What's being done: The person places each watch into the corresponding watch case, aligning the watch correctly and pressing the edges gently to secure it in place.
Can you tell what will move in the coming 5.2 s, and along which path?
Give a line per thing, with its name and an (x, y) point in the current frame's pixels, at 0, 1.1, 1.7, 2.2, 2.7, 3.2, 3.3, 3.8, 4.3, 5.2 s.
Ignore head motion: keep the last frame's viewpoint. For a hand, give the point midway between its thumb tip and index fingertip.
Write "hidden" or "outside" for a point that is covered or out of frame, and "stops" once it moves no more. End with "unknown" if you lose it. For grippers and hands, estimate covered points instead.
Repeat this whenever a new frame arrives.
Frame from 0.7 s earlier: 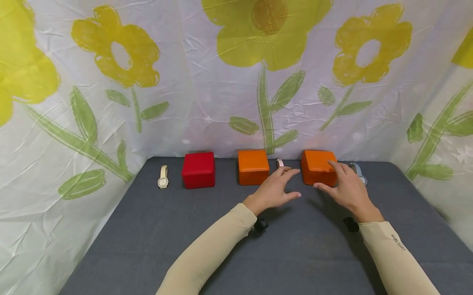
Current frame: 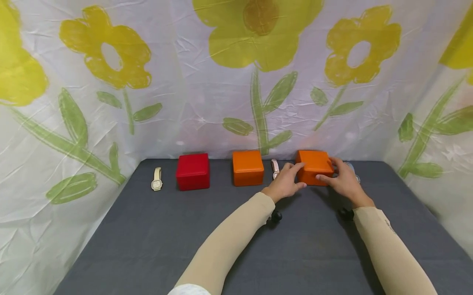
orange watch case: (315, 167) (316, 167) (319, 174) stops
left hand: (302, 173) (303, 169) (304, 175) (304, 181) (299, 181) stops
right hand: (319, 166) (319, 167) (322, 176) (322, 182) (323, 184) (322, 183) (321, 182) (319, 183) (320, 188) (324, 164)

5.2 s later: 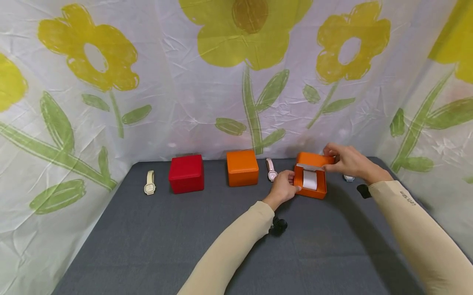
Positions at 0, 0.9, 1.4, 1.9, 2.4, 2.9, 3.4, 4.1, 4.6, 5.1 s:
blue-gray wristwatch: (349, 177) (349, 177) (349, 177) (349, 177) (349, 177) (349, 177) (344, 170) (345, 174) (342, 170) (340, 167)
left hand: (293, 181) (293, 181) (294, 181) (293, 181) (302, 177) stops
right hand: (318, 162) (319, 146) (318, 146) (322, 145) (338, 163) (341, 175) (338, 175) (339, 173) (337, 171) (334, 169)

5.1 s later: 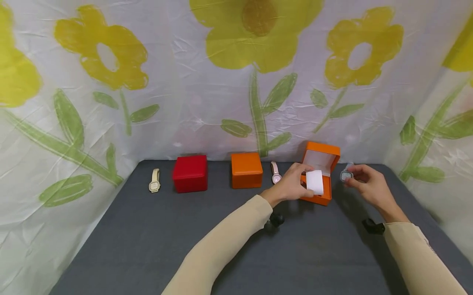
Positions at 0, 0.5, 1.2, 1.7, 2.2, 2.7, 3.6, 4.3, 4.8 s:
blue-gray wristwatch: (346, 174) (332, 177) (313, 185) (309, 182) (307, 182) (306, 181) (305, 179) (304, 193) (305, 193)
white watch cushion: (315, 182) (310, 186) (302, 184) (299, 183) (297, 184) (297, 183) (295, 180) (296, 190) (297, 190)
left hand: (309, 181) (304, 184) (295, 182) (293, 181) (291, 184) (290, 183) (289, 180) (288, 187) (288, 188)
right hand: (340, 175) (327, 179) (310, 184) (304, 185) (302, 186) (303, 186) (303, 184) (301, 191) (301, 192)

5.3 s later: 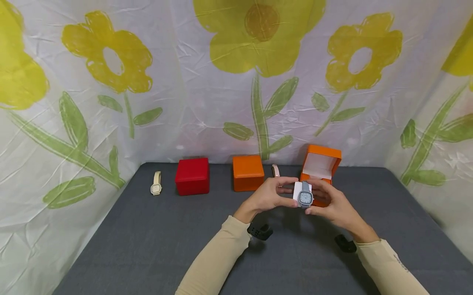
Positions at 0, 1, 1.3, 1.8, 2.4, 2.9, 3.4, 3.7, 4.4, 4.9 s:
blue-gray wristwatch: (305, 196) (303, 194) (307, 193) (304, 192) (306, 192) (315, 182) (318, 180) (318, 181) stops
white watch cushion: (300, 193) (299, 192) (302, 195) (301, 194) (303, 195) (313, 185) stops
left hand: (292, 192) (293, 190) (297, 193) (295, 192) (298, 193) (306, 182) (309, 180) (310, 181) (309, 184) (307, 185)
right hand: (302, 195) (300, 197) (303, 192) (303, 193) (305, 194) (313, 183) stops

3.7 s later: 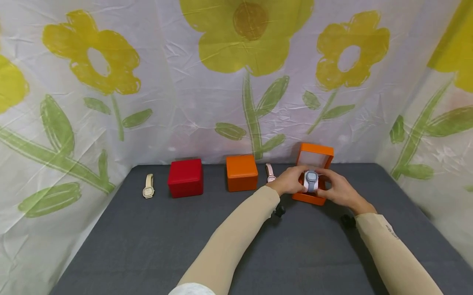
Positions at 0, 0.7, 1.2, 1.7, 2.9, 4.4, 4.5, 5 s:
left hand: (304, 179) (302, 182) (300, 183) (295, 185) (294, 185) (294, 185) (294, 185) (293, 181)
right hand: (309, 180) (307, 183) (308, 182) (325, 158) (317, 166) (314, 189) (314, 189) (320, 183)

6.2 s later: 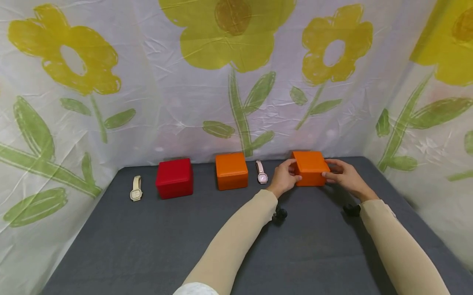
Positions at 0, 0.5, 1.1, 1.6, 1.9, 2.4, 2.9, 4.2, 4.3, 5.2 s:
orange watch case: (231, 170) (231, 170) (231, 170) (231, 170) (231, 170) (231, 171) (232, 172) (230, 182) stops
left hand: (294, 168) (294, 169) (272, 173) (236, 175) (223, 170) (217, 172) (217, 171) (214, 189) stops
right hand: (318, 166) (319, 165) (295, 167) (258, 171) (247, 168) (239, 171) (238, 171) (237, 187) stops

